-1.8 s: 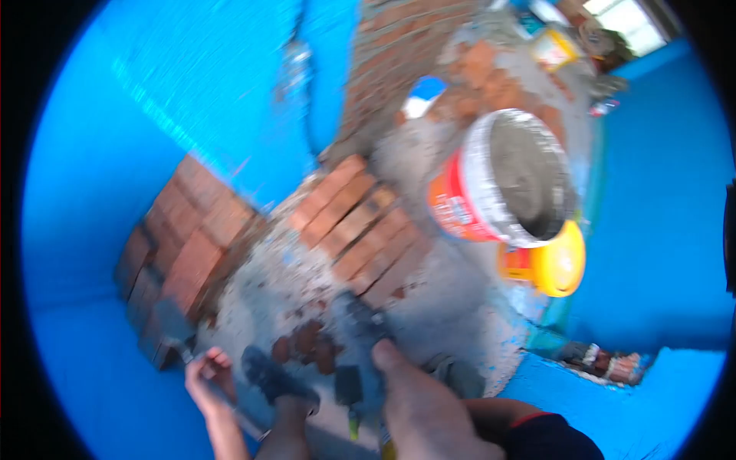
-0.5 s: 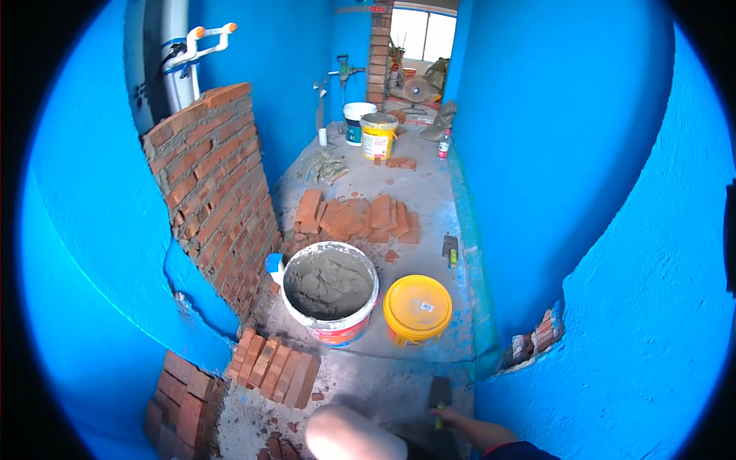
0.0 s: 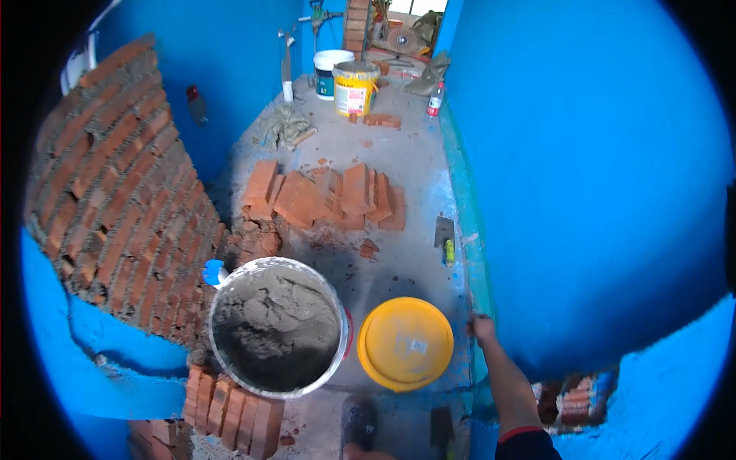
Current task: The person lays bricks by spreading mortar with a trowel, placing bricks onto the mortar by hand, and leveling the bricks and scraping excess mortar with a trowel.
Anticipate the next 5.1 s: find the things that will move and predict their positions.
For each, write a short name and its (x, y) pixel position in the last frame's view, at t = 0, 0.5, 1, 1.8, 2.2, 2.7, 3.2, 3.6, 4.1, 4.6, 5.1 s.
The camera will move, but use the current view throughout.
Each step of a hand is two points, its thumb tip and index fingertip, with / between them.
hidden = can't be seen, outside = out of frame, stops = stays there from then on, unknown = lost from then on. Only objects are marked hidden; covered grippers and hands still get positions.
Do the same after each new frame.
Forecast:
narrow trowel with green handle: (443, 434) (443, 434) (443, 434) (443, 434) (422, 438) (391, 442) (373, 458) (372, 450) (363, 427) (304, 445) outside
wide rectangular trowel with green handle: (445, 236) (445, 236) (421, 241) (213, 426) outside (346, 410) (341, 417) (339, 415) (339, 417) (266, 443) outside
left hand: outside (223, 445)/(222, 451) (262, 454)/(260, 453) outside outside (348, 436)/(342, 437) (354, 449)/(349, 452) (353, 444)/(348, 447) (357, 445)/(350, 445) outside outside
right hand: (467, 315)/(466, 320) (456, 262)/(452, 267) (442, 309)/(431, 299) (429, 426)/(434, 422) (428, 439)/(429, 438) outside outside outside (376, 451)/(382, 448) outside outside

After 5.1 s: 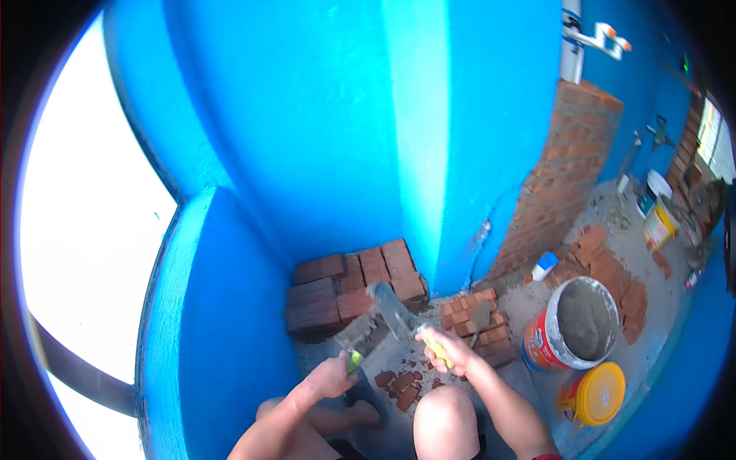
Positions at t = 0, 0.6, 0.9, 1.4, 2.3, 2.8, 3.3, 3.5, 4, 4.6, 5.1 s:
narrow trowel with green handle: (397, 315) (417, 236) (434, 246) (484, 368) (445, 375) (430, 363) (433, 221) (439, 248) (440, 258) (434, 284) (406, 314)
wide rectangular trowel with green handle: (360, 335) (335, 297) (362, 311) (410, 349) (393, 372) (398, 373) (388, 350) (377, 331) (359, 291) (386, 311) (379, 318)
left hand: (358, 377)/(346, 360) (322, 337)/(318, 319) (335, 340)/(333, 326) (371, 351)/(370, 342) (371, 355)/(369, 351) (372, 352)/(371, 346) (348, 345)/(347, 339) (339, 338)/(338, 326) (337, 320)/(338, 325) (356, 339)/(358, 349) (363, 349)/(358, 352)
right hand: (432, 327)/(420, 338) (418, 273)/(427, 267) (447, 293)/(456, 291) (514, 387)/(522, 391) (477, 392)/(487, 401) (461, 385)/(471, 395) (455, 286)/(458, 276) (428, 271)/(439, 264) (437, 303)/(447, 295) (440, 327)/(443, 328) (412, 362)/(416, 365)

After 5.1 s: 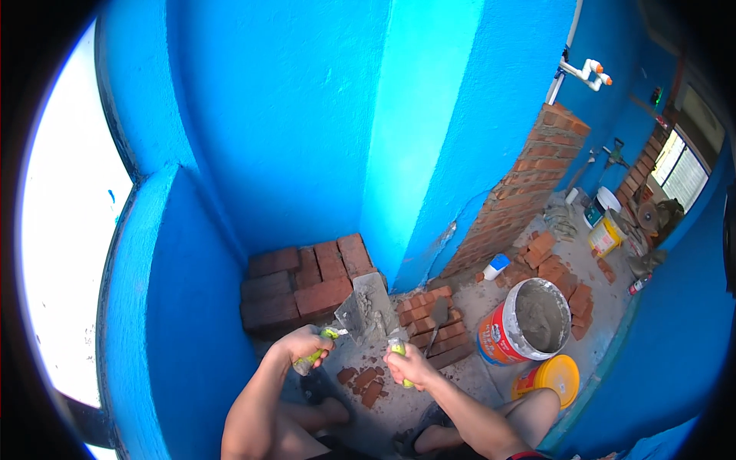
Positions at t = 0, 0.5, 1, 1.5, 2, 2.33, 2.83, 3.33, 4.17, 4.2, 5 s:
narrow trowel with green handle: (378, 310) (392, 220) (331, 277) (388, 256) (377, 258) (388, 259) (466, 316) (574, 367) (529, 362) (529, 370) hidden
wide rectangular trowel with green handle: (351, 315) (336, 300) (314, 276) (300, 273) (303, 270) (336, 270) (354, 263) (407, 289) (418, 304) (416, 303) (513, 293)
left hand: (335, 348)/(330, 351) (320, 341)/(316, 345) (310, 323)/(308, 326) (300, 326)/(298, 326) (303, 324)/(301, 325) (322, 331)/(320, 328) (325, 312)/(320, 294) (371, 324)/(361, 318) (384, 334)/(378, 327) (380, 334)/(376, 328) (481, 387)/(483, 362)
right hand: (387, 358)/(390, 361) (377, 287)/(387, 283) (366, 313)/(369, 300) (396, 297)/(401, 284) (387, 303)/(392, 289) (395, 296)/(400, 283) (464, 361)/(470, 355) (567, 387)/(562, 388) (527, 398)/(535, 385) (521, 406)/(531, 393) (501, 392)/(498, 378)

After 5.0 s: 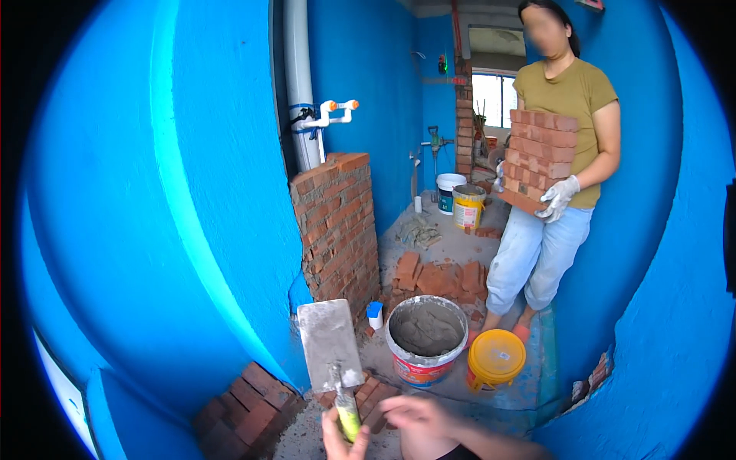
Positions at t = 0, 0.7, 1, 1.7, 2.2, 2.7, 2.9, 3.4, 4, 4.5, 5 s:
all-metal brick cleaver with long thin handle: (351, 398) (351, 398) (351, 398) (271, 435) (183, 457) (180, 452) (180, 455) (184, 457) (172, 455) (193, 432) (196, 417)
wide rectangular trowel with green handle: (331, 351) (370, 412) (386, 401) (297, 432) outside outside outside outside (335, 342) (336, 327) (404, 303)
left hand: (363, 428)/(348, 411) (264, 443)/(265, 442) (330, 435)/(322, 440) (345, 452)/(339, 450) outside outside outside outside outside (203, 452)/(214, 458) (205, 447)/(218, 457)
right hand: (397, 420)/(390, 411) outside outside outside outside outside outside outside (373, 402)/(376, 394) (371, 353)/(382, 359) (408, 322)/(425, 328)

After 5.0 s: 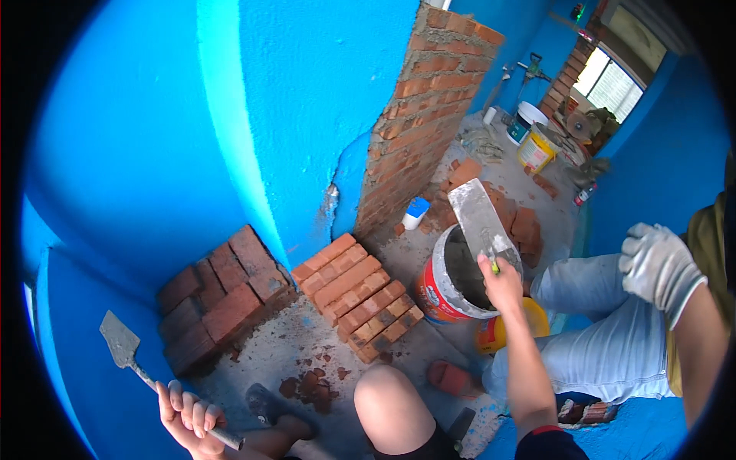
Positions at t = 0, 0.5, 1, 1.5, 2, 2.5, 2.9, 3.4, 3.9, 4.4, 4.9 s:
all-metal brick cleaver with long thin handle: (143, 375) (166, 329) (165, 319) (172, 335) (126, 395) (123, 399) (114, 385) (128, 384) (144, 379) (137, 358) (142, 385)
wide rectangular trowel with green handle: (485, 230) (494, 247) (478, 264) (485, 266) (438, 273) (279, 310) (271, 298) (288, 281) (494, 258) (475, 275) (486, 269)
left hand: (159, 383)/(177, 404) (166, 368)/(184, 391) (171, 366)/(187, 385) (191, 358)/(206, 381) (163, 380)/(176, 400) (176, 390)/(186, 412) (174, 385)/(182, 407) (184, 381)/(194, 404) (162, 384)/(173, 402) (147, 360)/(159, 377) (155, 376)/(166, 394)
right hand: (483, 258)/(492, 271) (499, 265)/(512, 266) (473, 272)/(478, 286) (504, 273)/(503, 284) (472, 282)/(473, 294) (302, 303)/(313, 322) (283, 308)/(294, 323) (314, 317)/(326, 302) (496, 274)/(510, 274) (479, 278)/(487, 289) (508, 277)/(509, 291)

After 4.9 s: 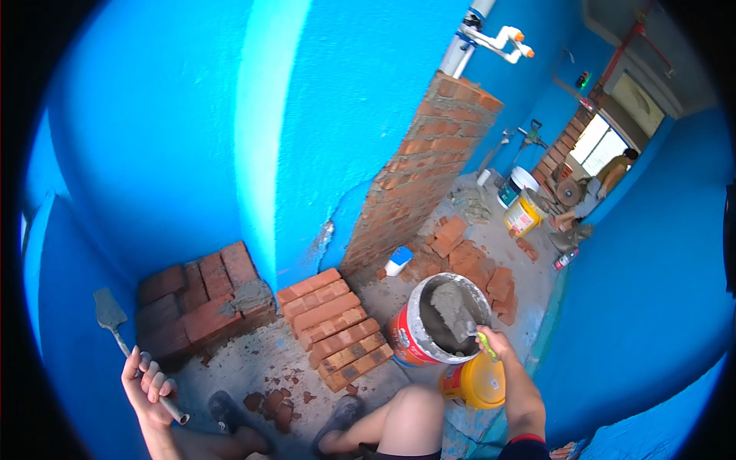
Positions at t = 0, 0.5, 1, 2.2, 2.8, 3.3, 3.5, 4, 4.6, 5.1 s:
all-metal brick cleaver with long thin handle: (124, 347) (118, 367) (123, 364) (119, 337) (124, 360) (130, 378) (133, 383) (133, 376) (146, 358) (144, 356)
wide rectangular trowel with green handle: (459, 317) (371, 307) (237, 293) (446, 336) (461, 321) (285, 315) (204, 313) (332, 279) (439, 334) (451, 331)
left hand: (131, 348)/(139, 368) (135, 367)/(139, 387) (150, 378)/(151, 397) (134, 347)/(136, 366) (140, 360)/(142, 381) (154, 389)/(156, 405) (159, 396)/(161, 411) (148, 388)/(150, 408) (157, 369)/(158, 384) (156, 366)/(161, 383)
right hand: (480, 327)/(479, 340) (411, 319)/(410, 330) (260, 307)/(272, 302) (452, 337)/(463, 342) (482, 327)/(481, 335) (323, 318)/(327, 331) (231, 328)/(241, 321) (363, 312)/(375, 301) (446, 341)/(458, 337) (475, 333)/(476, 342)

